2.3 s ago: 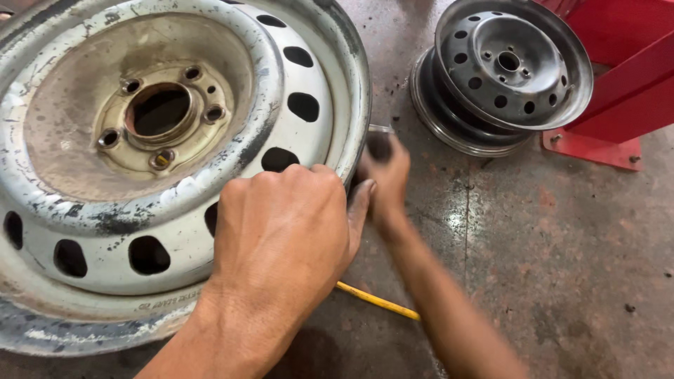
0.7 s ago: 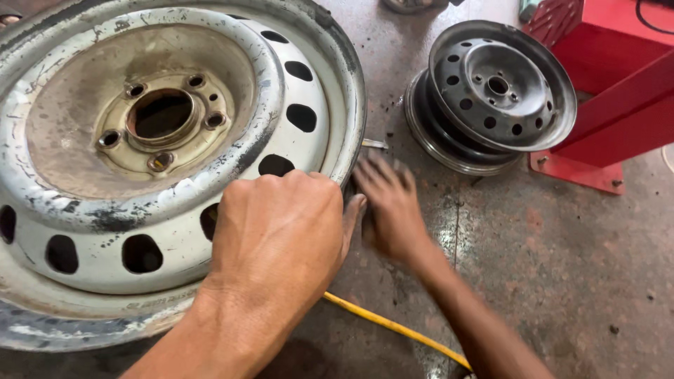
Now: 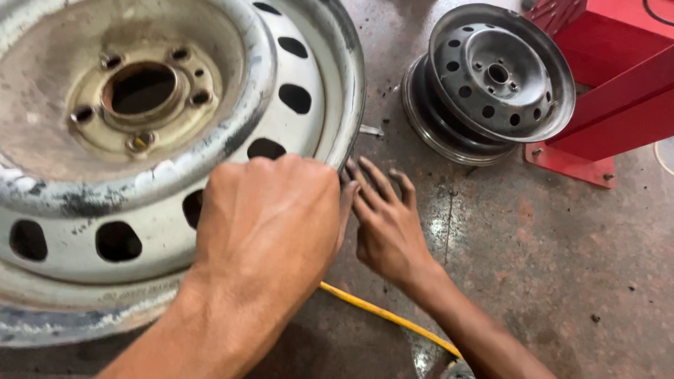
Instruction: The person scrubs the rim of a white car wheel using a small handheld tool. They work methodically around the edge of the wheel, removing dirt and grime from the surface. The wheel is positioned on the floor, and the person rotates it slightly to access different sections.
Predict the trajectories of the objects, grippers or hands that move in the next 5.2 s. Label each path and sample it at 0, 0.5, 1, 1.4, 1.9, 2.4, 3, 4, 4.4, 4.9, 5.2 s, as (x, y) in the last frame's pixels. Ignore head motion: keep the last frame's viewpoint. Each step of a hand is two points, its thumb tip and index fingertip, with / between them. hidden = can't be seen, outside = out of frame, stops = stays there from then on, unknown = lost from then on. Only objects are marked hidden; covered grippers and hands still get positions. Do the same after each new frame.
white steel wheel rim: (144, 116) (149, 127) (152, 130) (154, 120) (152, 117) (161, 120) (150, 114) (148, 115) (160, 118) (168, 121) (161, 134)
dark abrasive scrubbing pad: (371, 192) (366, 158) (376, 169) (370, 148) (370, 138) (375, 147) (369, 135) (364, 177) (374, 151) (416, 212) (407, 173)
left hand: (326, 193)/(298, 212) (334, 190)/(294, 213) (354, 186)/(300, 206) (350, 193)/(298, 215) (356, 189)/(301, 212) (355, 190)/(298, 210) (351, 191)/(296, 217) (353, 189)/(296, 211) (359, 193)/(307, 206) (341, 213)/(283, 218) (282, 265)/(220, 269)
right hand: (368, 209)/(352, 167) (358, 201)/(349, 158) (357, 157)/(365, 154) (352, 145)/(360, 136) (348, 133)/(353, 130) (349, 150)/(353, 145) (347, 132)/(346, 123) (345, 167)/(346, 163) (348, 146)/(348, 144) (404, 196)/(406, 190) (399, 160)/(400, 151)

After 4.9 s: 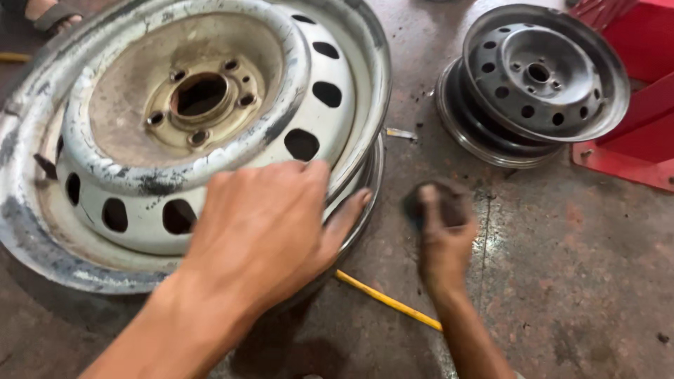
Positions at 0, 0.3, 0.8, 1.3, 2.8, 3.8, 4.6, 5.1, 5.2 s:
white steel wheel rim: (200, 119) (194, 130) (172, 128) (176, 135) (190, 119) (185, 116) (196, 119) (193, 112) (194, 120)
dark abrasive scrubbing pad: (436, 207) (424, 167) (390, 81) (397, 177) (391, 107) (388, 136) (392, 110) (394, 139) (394, 147)
left hand: (355, 203)/(302, 209) (300, 250)/(245, 253) (351, 182)/(307, 207) (357, 178)/(313, 194) (378, 172)/(334, 186) (377, 171)/(336, 181) (379, 174)/(337, 184) (379, 174)/(335, 187) (378, 176)/(333, 189)
right hand: (423, 191)/(426, 186) (416, 154)/(417, 145) (372, 74)/(380, 57) (384, 163)/(386, 159) (363, 113)/(365, 103) (368, 132)/(372, 127) (368, 121)/(372, 109) (372, 136)/(379, 119) (372, 142)/(378, 125)

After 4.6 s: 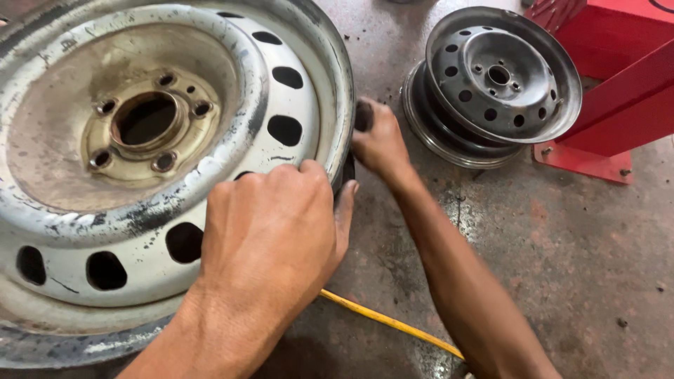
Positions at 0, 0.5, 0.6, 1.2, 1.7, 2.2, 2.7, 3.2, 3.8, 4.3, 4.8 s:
dark abrasive scrubbing pad: (362, 117) (366, 146) (367, 155) (367, 137) (368, 186) (363, 120) (367, 128) (364, 123) (366, 149) (373, 183) (368, 170)
right hand: (340, 129)/(343, 117) (344, 144)/(351, 127) (345, 150)/(349, 133) (345, 136)/(347, 127) (349, 168)/(353, 168) (342, 137)/(347, 126) (343, 125)/(351, 108) (339, 129)/(346, 120) (348, 150)/(355, 145) (347, 160)/(348, 161) (348, 161)/(359, 157)

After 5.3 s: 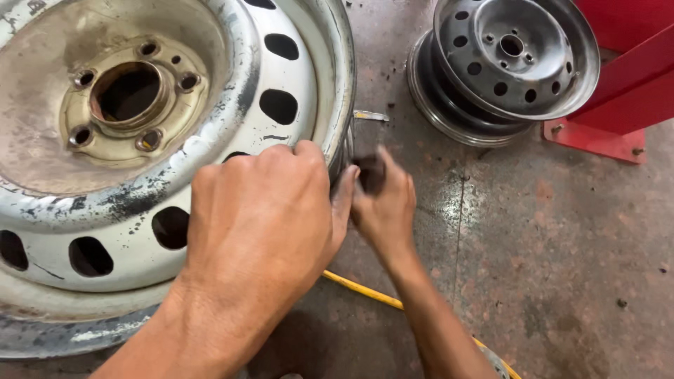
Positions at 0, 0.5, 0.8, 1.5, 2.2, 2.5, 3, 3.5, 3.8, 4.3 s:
white steel wheel rim: (133, 121) (134, 119) (130, 126) (148, 122) (134, 120) (126, 116) (129, 119) (132, 116) (126, 125) (115, 157)
dark abrasive scrubbing pad: (369, 174) (374, 134) (367, 105) (383, 192) (377, 172) (373, 156) (371, 127) (369, 104) (372, 207) (367, 152)
right hand: (348, 157)/(356, 154) (349, 134)/(353, 132) (351, 103)/(353, 102) (366, 175)/(361, 174) (353, 158)/(356, 154) (353, 144)/(358, 137) (349, 130)/(350, 112) (346, 112)/(347, 95) (354, 163)/(350, 178) (348, 146)/(353, 145)

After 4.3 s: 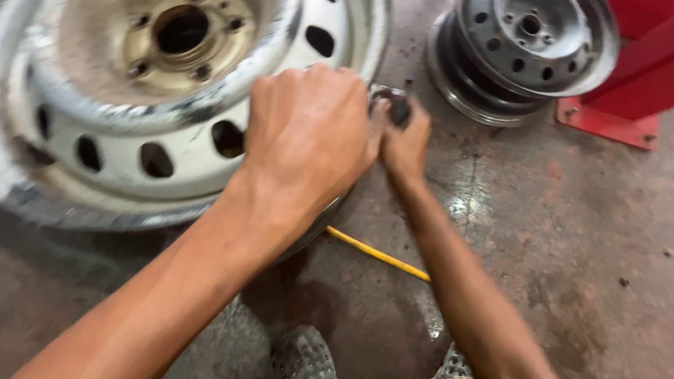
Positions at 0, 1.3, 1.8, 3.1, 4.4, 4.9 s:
white steel wheel rim: (183, 68) (294, 124) (210, 107) (214, 96) (219, 107) (221, 108)
dark abrasive scrubbing pad: (396, 109) (418, 86) (403, 78) (456, 21) (404, 130) (409, 133)
left hand: (379, 105)/(343, 116) (301, 151)/(262, 145) (327, 162)/(315, 180) (335, 113)/(303, 125) (362, 113)/(311, 115) (363, 118)/(312, 120)
right hand: (378, 102)/(382, 102) (412, 69)/(405, 65) (380, 72)/(384, 58) outside (399, 93)/(390, 98) (420, 90)/(413, 89)

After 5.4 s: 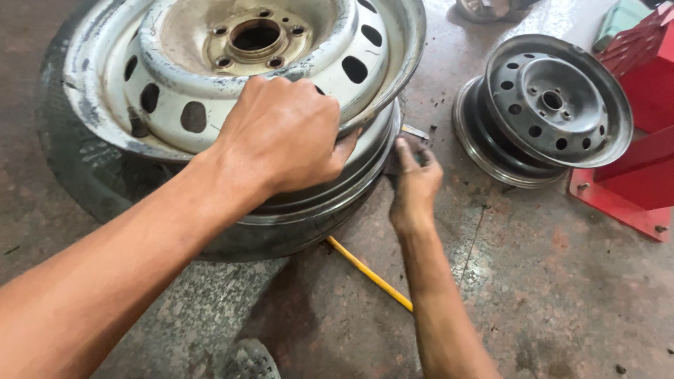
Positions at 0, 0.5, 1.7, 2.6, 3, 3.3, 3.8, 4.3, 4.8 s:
white steel wheel rim: (251, 72) (239, 53) (227, 40) (224, 46) (219, 46) (233, 54) (234, 37) (236, 37) (234, 45)
dark abrasive scrubbing pad: (404, 158) (402, 127) (384, 177) (397, 130) (383, 164) (397, 147) (379, 176) (391, 141) (404, 112)
left hand: (351, 137)/(309, 134) (332, 127)/(328, 120) (359, 123)/(341, 125) (359, 122)/(344, 122) (356, 126)/(340, 121) (280, 178)/(249, 159) (348, 127)/(316, 135) (366, 125)/(321, 141) (375, 131)/(323, 158)
right hand: (403, 142)/(406, 139) (386, 123)/(391, 123) (373, 155)/(378, 145) (373, 133)/(379, 124) (371, 140)/(379, 135) (378, 138)/(381, 138) (365, 161)/(374, 165) (378, 131)/(385, 125) (384, 109)/(387, 97)

